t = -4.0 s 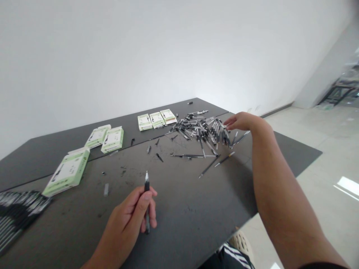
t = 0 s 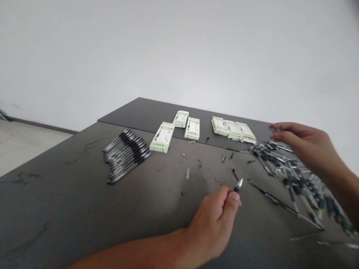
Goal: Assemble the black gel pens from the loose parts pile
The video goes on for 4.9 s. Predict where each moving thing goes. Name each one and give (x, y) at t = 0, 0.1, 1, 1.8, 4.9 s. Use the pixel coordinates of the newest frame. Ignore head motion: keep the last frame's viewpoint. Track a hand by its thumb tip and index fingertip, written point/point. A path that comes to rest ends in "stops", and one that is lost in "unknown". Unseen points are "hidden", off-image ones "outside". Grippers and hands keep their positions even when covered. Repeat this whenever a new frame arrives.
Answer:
black gel pen: (233, 196) (235, 197) (241, 204) (246, 210) (136, 166)
clear pen cap: (273, 131) (275, 147) (271, 198) (267, 206) hidden
left hand: (236, 194)/(240, 210) (238, 196)/(241, 212) (247, 206)/(245, 216) (251, 212)/(249, 224) (145, 165)/(143, 159)
right hand: (272, 133)/(270, 130) (276, 148)/(269, 145) (272, 203)/(262, 193) (271, 210)/(259, 202) (283, 164)/(270, 172)

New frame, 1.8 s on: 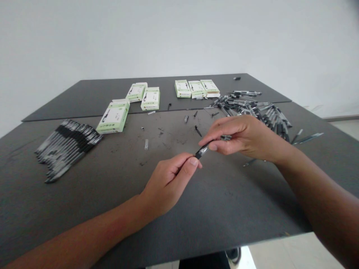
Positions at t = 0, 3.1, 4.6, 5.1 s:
black gel pen: (194, 159) (87, 158) hidden hidden
left hand: (195, 158)/(200, 170) (96, 154)/(94, 149) (162, 133)/(150, 142) (178, 145)/(167, 154)
right hand: (207, 150)/(200, 147) (230, 105)/(227, 119) (224, 118)/(229, 119) (224, 120)/(226, 122)

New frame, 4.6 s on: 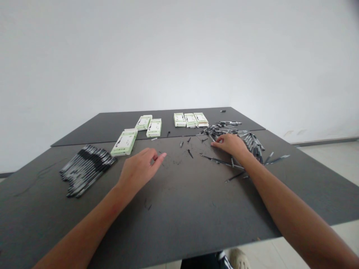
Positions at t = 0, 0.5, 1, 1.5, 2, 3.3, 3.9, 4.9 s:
pen barrel with black grip: hidden (211, 141) (198, 143) (167, 163) (168, 168) (187, 182) (186, 181) (184, 183)
thin ink refill: hidden hidden hidden hidden (212, 140) (206, 143) (196, 151) hidden
left hand: (163, 155)/(153, 162) (174, 165)/(166, 173) (176, 161)/(174, 169) (169, 156)/(171, 169) (171, 159)/(169, 174) (190, 187)/(183, 197) (188, 185)/(181, 195) (187, 183)/(179, 194)
right hand: (212, 143)/(217, 144) (212, 145)/(215, 146) (199, 147)/(203, 151) (198, 145)/(198, 143) (213, 142)/(214, 143) (198, 146)/(201, 150) (194, 161)/(195, 158) (229, 160)/(228, 158)

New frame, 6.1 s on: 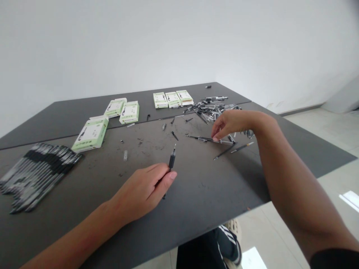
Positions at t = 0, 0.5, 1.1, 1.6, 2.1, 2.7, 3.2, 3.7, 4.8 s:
pen barrel with black grip: (169, 171) (168, 173) (166, 172) (168, 172) (169, 174) (183, 181) (172, 175) (161, 167) (154, 166)
silver cone pen tip: (122, 140) (122, 140) (122, 140) (122, 140) (122, 140) (123, 144) (127, 137) (161, 133) (153, 128)
left hand: (173, 174)/(162, 187) (172, 174)/(162, 187) (172, 171)/(161, 185) (173, 176)/(160, 188) (176, 179)/(164, 189) (184, 186)/(179, 192) (173, 184)/(170, 189) (165, 175)/(154, 189) (159, 163)/(150, 183)
right hand: (216, 140)/(213, 138) (204, 122)/(205, 121) (192, 119)/(193, 116) (185, 129)/(184, 122) (177, 136)/(175, 131) (121, 148)/(128, 142) (127, 139)/(133, 140) (153, 130)/(159, 139) (148, 125)/(150, 129)

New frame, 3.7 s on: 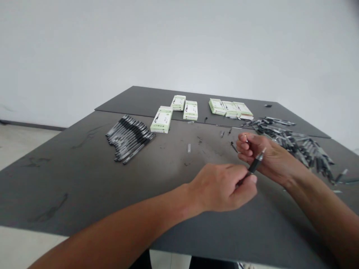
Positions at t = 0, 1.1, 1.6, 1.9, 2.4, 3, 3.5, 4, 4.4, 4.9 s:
pen barrel with black grip: (248, 173) (241, 169) (239, 168) (239, 167) (238, 169) (238, 167) (238, 164) (237, 164) (236, 162) (235, 160)
left hand: (253, 182)/(238, 190) (246, 168)/(235, 183) (244, 167)/(234, 182) (243, 167)/(233, 182) (242, 164)/(233, 179) (243, 165)/(235, 179) (243, 164)/(236, 178) (243, 163)/(238, 178) (242, 163)/(236, 179) (240, 161)/(234, 177)
right hand: (239, 134)/(237, 144) (245, 130)/(238, 133) (246, 132)/(237, 135) (246, 132)/(238, 134) (240, 136)/(229, 142) (246, 135)/(232, 140) (256, 133)/(241, 138) (246, 138)/(234, 141) (257, 137)/(238, 138) (255, 138)/(235, 135)

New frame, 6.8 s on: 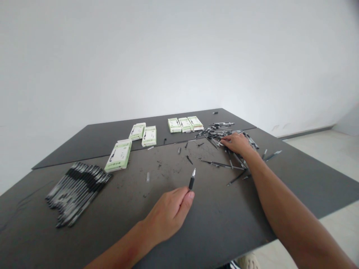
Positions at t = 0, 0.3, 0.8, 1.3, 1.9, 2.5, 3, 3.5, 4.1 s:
pen barrel with black grip: (189, 191) (190, 192) (190, 192) (190, 193) (189, 191) (183, 182) (180, 181) (183, 184) (183, 182)
silver cone pen tip: (194, 173) (194, 174) (195, 175) (195, 174) (194, 172) (189, 164) (189, 164) (194, 168) (193, 166)
clear pen cap: hidden hidden hidden hidden (226, 141) (190, 156) (195, 160) (194, 166) (195, 159)
left hand: (193, 194)/(187, 208) (193, 195)/(186, 210) (194, 196)/(185, 211) (194, 196)/(186, 210) (193, 194)/(187, 209) (186, 185)/(185, 197) (184, 184)/(187, 191) (187, 186)/(190, 195) (186, 184)/(189, 196)
right hand: (222, 140)/(223, 139) (224, 139)/(224, 139) (228, 145)/(227, 141) (224, 146)/(226, 143) (224, 143)/(224, 139) (194, 159)/(183, 152) (198, 157)/(194, 157) (195, 165)/(191, 165) (196, 152)/(191, 156)

